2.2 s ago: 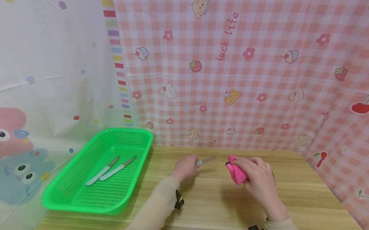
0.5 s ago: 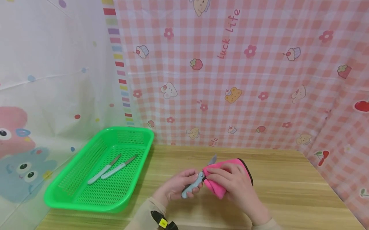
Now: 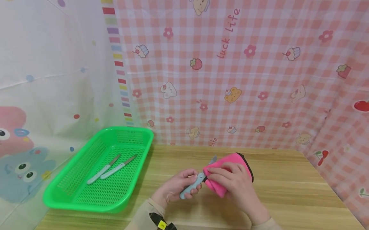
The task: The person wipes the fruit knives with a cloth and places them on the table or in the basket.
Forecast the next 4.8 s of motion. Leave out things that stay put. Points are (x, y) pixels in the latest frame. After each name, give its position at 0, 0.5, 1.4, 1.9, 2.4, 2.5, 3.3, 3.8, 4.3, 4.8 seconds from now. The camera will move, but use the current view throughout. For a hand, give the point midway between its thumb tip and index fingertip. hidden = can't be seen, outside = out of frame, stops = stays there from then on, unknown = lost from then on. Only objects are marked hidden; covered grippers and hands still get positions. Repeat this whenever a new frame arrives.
pink cloth with black trim: (229, 174) (239, 170) (240, 170) (229, 175) (226, 176) (225, 176) (234, 171) (239, 169) (242, 169) (232, 173)
right hand: (208, 176) (219, 168) (220, 167) (208, 175) (204, 177) (204, 177) (213, 171) (217, 167) (221, 166) (210, 174)

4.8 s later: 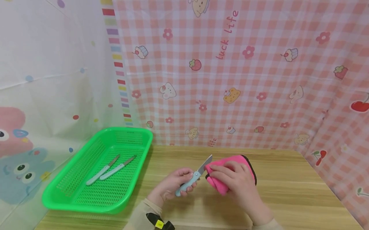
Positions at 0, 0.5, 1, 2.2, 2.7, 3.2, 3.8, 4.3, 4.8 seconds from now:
light blue fruit knife: (195, 176) (198, 179) (198, 179) (195, 177) (191, 170) (188, 163) (195, 167) (199, 169) (200, 169)
pink cloth with black trim: (231, 173) (226, 176) (230, 174) (242, 170) (243, 170) (238, 170) (229, 175) (226, 178) (231, 174)
left hand: (194, 173) (195, 176) (195, 177) (194, 176) (190, 170) (187, 164) (191, 165) (195, 168) (197, 168)
right hand: (209, 174) (204, 179) (206, 175) (222, 166) (222, 166) (218, 167) (208, 172) (206, 174) (212, 170)

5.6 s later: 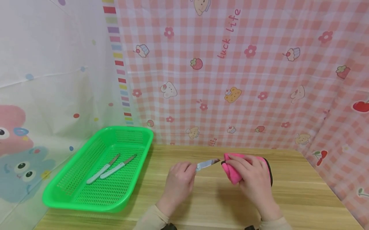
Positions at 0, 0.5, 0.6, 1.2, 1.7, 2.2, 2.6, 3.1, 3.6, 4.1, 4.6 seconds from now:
pink cloth with black trim: (246, 169) (241, 169) (237, 171) (228, 177) (231, 176) (239, 173) (244, 171) (249, 168) (235, 174) (228, 178) (229, 178)
right hand: (228, 164) (221, 166) (217, 168) (208, 173) (209, 172) (218, 168) (224, 165) (229, 162) (215, 169) (209, 173) (210, 173)

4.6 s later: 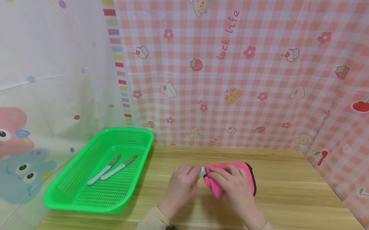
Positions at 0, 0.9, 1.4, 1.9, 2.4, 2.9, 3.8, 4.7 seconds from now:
light blue fruit knife: (202, 171) (192, 168) (179, 157) (148, 140) (123, 139) (118, 149) (116, 164) (114, 166)
pink cloth with black trim: (229, 178) (243, 174) (242, 173) (241, 173) (244, 173) (251, 176) (250, 177) hidden
left hand: (198, 169) (190, 166) (176, 157) (149, 141) (125, 139) (119, 148) (116, 162) unknown
right hand: (211, 174) (223, 168) (225, 168) (225, 169) (229, 168) (238, 172) (238, 171) unknown

